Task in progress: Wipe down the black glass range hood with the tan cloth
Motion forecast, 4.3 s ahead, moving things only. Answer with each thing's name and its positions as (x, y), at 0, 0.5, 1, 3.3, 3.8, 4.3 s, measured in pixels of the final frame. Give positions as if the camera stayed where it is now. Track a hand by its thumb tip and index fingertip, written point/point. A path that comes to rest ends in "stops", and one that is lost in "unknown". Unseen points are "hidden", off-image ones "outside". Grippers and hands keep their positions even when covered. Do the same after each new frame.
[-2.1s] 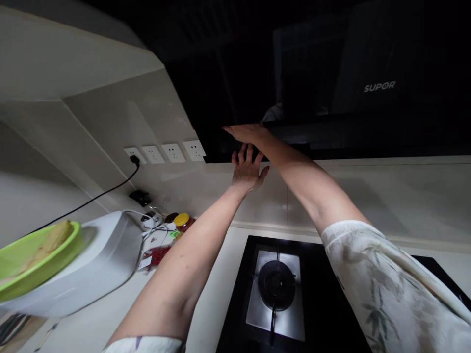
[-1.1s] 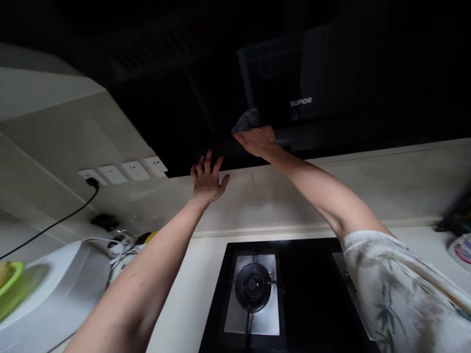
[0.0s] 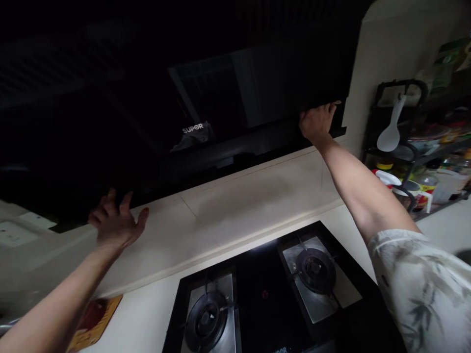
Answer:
tan cloth: hidden (298, 116) (221, 140) hidden hidden hidden
left hand: (143, 205)/(129, 191) (148, 207)/(132, 192) (152, 208)/(138, 192) (160, 208)/(147, 194) (161, 210)/(147, 194) (157, 208)/(140, 191)
right hand: (303, 108)/(309, 110) (258, 123)/(270, 124) (181, 157)/(193, 150) unknown

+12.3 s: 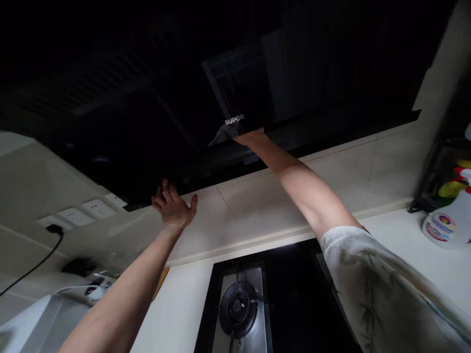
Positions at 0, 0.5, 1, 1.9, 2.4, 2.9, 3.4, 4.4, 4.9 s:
tan cloth: hidden hidden (374, 97) (233, 156) (359, 109) (302, 138) (290, 146) (277, 142) (251, 90)
left hand: (196, 196)/(172, 183) (197, 196)/(176, 182) (200, 196)/(180, 181) (201, 196)/(184, 181) (200, 194)/(183, 180) (201, 193)/(181, 181) (198, 196)/(179, 181) (202, 195)/(183, 181) (206, 195)/(187, 180)

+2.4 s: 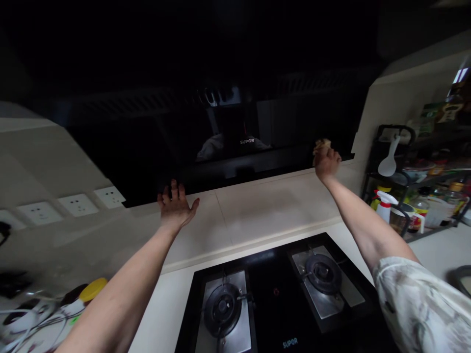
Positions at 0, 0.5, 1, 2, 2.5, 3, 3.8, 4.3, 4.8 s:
tan cloth: (322, 147) (286, 160) (276, 165) (270, 161) (255, 123) (162, 133) (296, 133) (336, 199) (352, 249)
left hand: (197, 198)/(181, 184) (197, 197)/(179, 184) (195, 199)/(177, 185) (198, 199)/(181, 185) (201, 200)/(184, 184) (201, 200)/(186, 184) (201, 200)/(186, 183) (198, 193)/(179, 184) (263, 249)/(261, 249)
right hand: (319, 153)/(321, 150) (275, 167)/(278, 169) (272, 174)/(272, 171) (267, 168)/(266, 168) (250, 124)/(251, 124) (149, 144)/(144, 137) (284, 138)/(288, 134) (341, 192)/(340, 192) (362, 250)/(350, 244)

